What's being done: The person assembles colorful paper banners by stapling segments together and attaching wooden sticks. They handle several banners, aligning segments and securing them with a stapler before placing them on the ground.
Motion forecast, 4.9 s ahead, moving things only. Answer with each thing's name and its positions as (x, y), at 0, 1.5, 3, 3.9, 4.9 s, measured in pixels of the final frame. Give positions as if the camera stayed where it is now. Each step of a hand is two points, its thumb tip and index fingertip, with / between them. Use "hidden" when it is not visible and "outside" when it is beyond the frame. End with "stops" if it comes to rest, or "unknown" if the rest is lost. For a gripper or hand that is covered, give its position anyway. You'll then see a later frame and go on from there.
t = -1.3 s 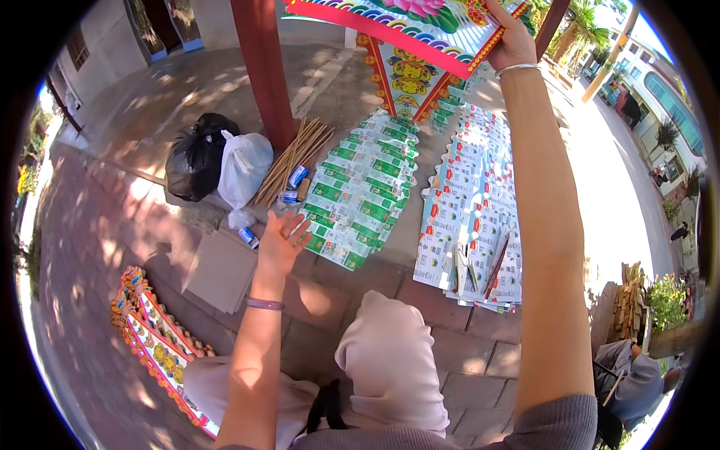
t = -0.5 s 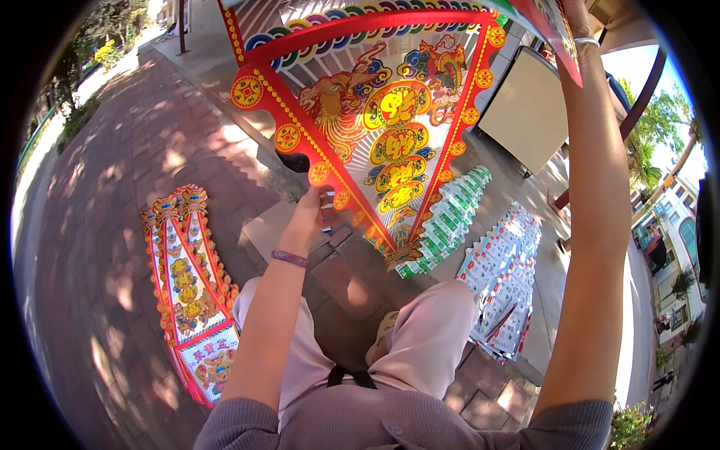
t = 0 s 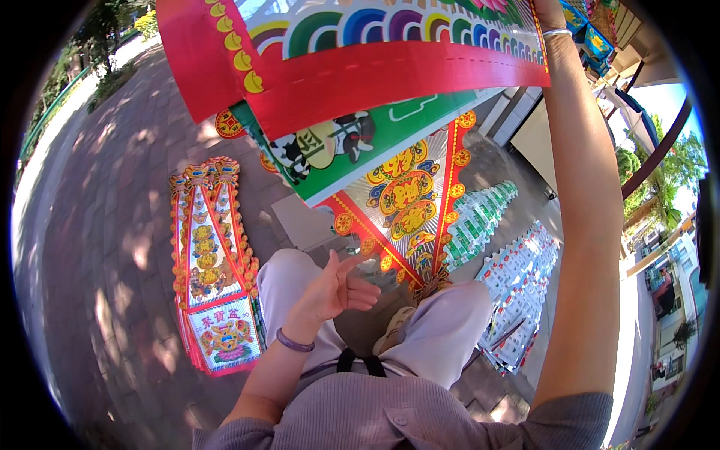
red and gold paper banner: (388, 141) (342, 153) (369, 250) (386, 240) (395, 240)
left hand: (331, 249)/(367, 258) (243, 36)/(252, 27) (357, 239)/(342, 201) (379, 213)/(355, 183) (386, 207)/(373, 171)
right hand: outside (419, 221)/(421, 216) (383, 251)/(377, 248) (413, 206)/(419, 187) (421, 206)/(426, 185)

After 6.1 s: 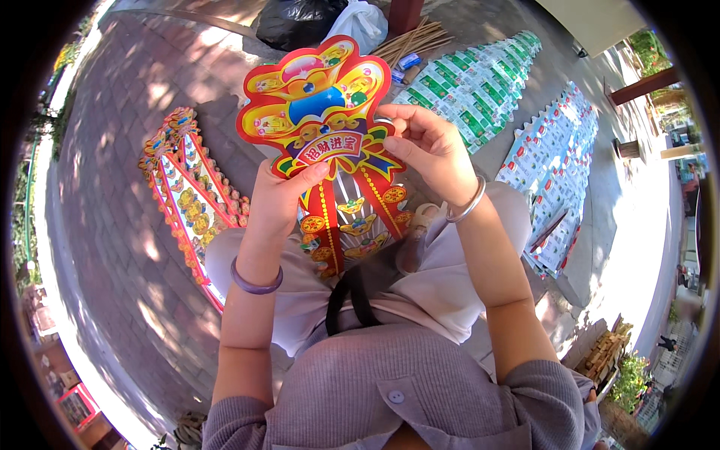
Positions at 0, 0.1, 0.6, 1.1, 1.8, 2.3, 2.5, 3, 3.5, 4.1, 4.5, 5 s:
red and gold paper banner: (338, 169) (335, 169) (338, 169) (341, 169) (347, 173) (366, 170) (368, 172) (376, 165) (378, 172) (385, 147) (386, 153) (377, 154)
white stapler: hidden hidden hidden hidden hidden (527, 204) (548, 165) (474, 180) (457, 190) (467, 150) (472, 128) (460, 131)
left hand: (325, 168)/(326, 146) (321, 167)/(322, 145) (326, 171)/(319, 143) (327, 172)/(326, 153) (329, 167)/(314, 136) (355, 171)/(349, 150) (360, 177)/(353, 147) (369, 171)/(370, 154) (367, 182)/(369, 161) (359, 177)/(359, 158) (349, 169)/(358, 170) (341, 173)/(347, 174)
right hand: (386, 142)/(380, 108) (385, 144)/(381, 116) (390, 129)/(385, 115) (391, 135)/(382, 124) (521, 178)/(541, 178) (519, 205)/(520, 209) (541, 187)/(534, 170) (512, 192)/(489, 158) (496, 201)/(475, 173) (496, 168)/(489, 145) (499, 147)/(495, 126) (488, 152)/(482, 133)

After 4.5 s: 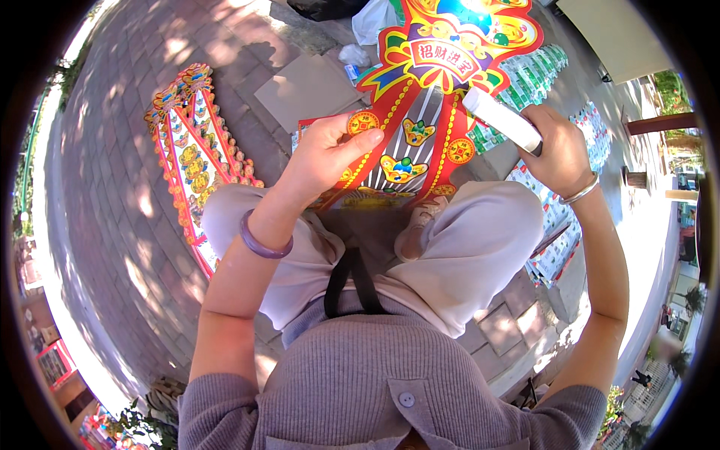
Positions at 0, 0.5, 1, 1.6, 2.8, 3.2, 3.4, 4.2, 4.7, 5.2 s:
red and gold paper banner: (419, 124) (408, 125) (391, 127) (397, 127) (395, 58) (386, 62) (383, 68) (319, 83) (313, 43) outside
white stapler: (502, 119) (490, 120) (485, 163) (471, 170) (547, 20) (544, 13) (537, 14) (501, 83) (508, 61) (572, 41)
left hand: (379, 133)/(385, 137) (368, 137)/(372, 140) (355, 129)/(363, 131) (359, 131)/(365, 134) (325, 105)/(325, 102) (317, 95)/(326, 105) (318, 96)/(329, 105) (255, 76)/(263, 70) outside unknown
right hand: (525, 142)/(525, 121) (514, 145)/(511, 125) (512, 180)/(502, 147) (502, 187)/(496, 158) (580, 54)/(577, 22) (574, 50)/(574, 18) (566, 51)/(568, 22) (533, 102)/(524, 65) (541, 81)/(532, 43) (603, 67)/(601, 22)

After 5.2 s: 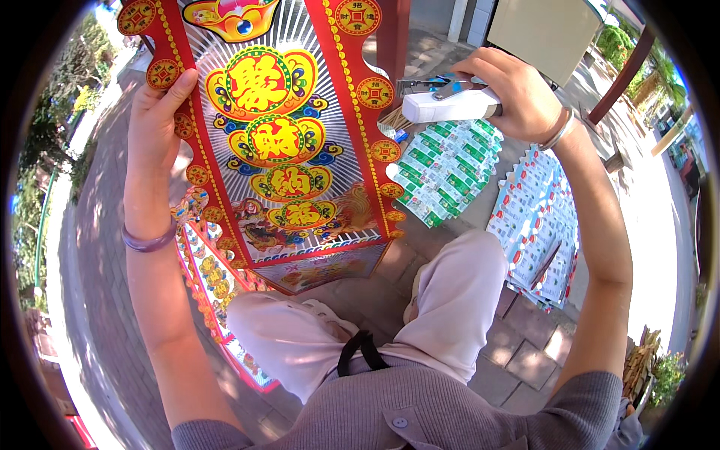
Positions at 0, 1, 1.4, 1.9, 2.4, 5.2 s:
red and gold paper banner: (277, 137) (271, 145) (279, 150) (284, 149) (285, 150) (160, 274)
white stapler: (450, 102) (444, 157) (438, 157) (426, 156) (419, 148) (222, 242)
left hand: (184, 76)/(191, 65) (174, 66)/(181, 54) (177, 68)/(187, 52) (186, 60)/(194, 45) (187, 61)/(196, 45) (59, 196)/(64, 194)
right hand: (484, 104)/(463, 70) (474, 143)/(453, 116) (473, 152)/(454, 119) (470, 150)/(445, 118) (469, 147)/(445, 122) (248, 230)/(241, 226)

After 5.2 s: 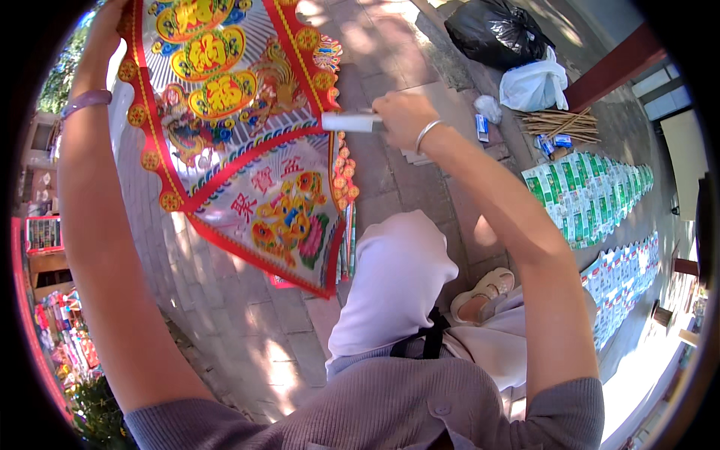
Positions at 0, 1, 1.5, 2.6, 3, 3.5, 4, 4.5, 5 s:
red and gold paper banner: (231, 112) (309, 162) (336, 110) stops
white stapler: (351, 121) (374, 187) (581, 239) (572, 322) stops
red and gold paper banner with green printed back: (585, 193) (585, 193) (585, 193) (585, 193) (570, 206) (564, 224) stops
left hand: outside (324, 226)/(315, 205) (365, 167)/(365, 156) (552, 260)/(563, 244) (551, 239)/(567, 234) (538, 260)/(553, 255) (545, 260)/(560, 255) (551, 269)/(549, 263) (552, 264)/(550, 263)
right hand: (389, 127)/(383, 116) (389, 196)/(388, 194) (572, 254)/(584, 253) (558, 258)/(553, 250) (549, 248)/(543, 245) (536, 266)/(534, 264) (545, 272)/(539, 267) stops

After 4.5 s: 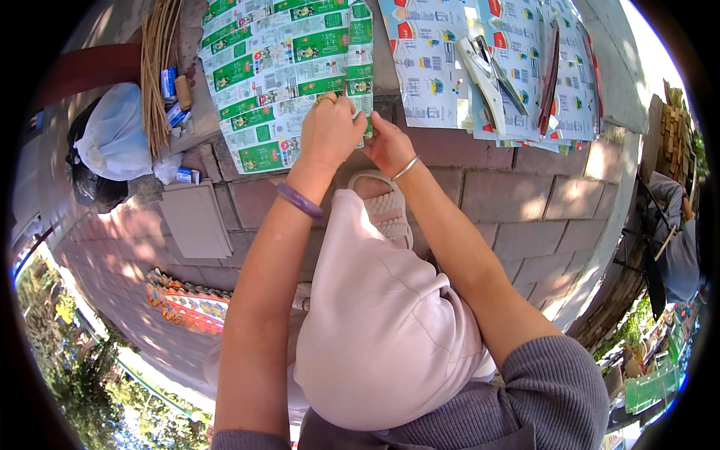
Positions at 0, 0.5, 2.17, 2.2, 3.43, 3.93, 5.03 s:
red and gold paper banner with green printed back: (292, 70) (290, 71) outside outside (30, 281) hidden (84, 295)
left hand: (359, 114)/(348, 114) (350, 113)/(348, 114) (181, 151)/(189, 131) (172, 158)/(184, 135) (128, 349)/(116, 329) (140, 349)/(131, 330) (120, 385)/(112, 376)
right hand: (374, 112)/(359, 115) (368, 115)/(366, 111) outside unknown

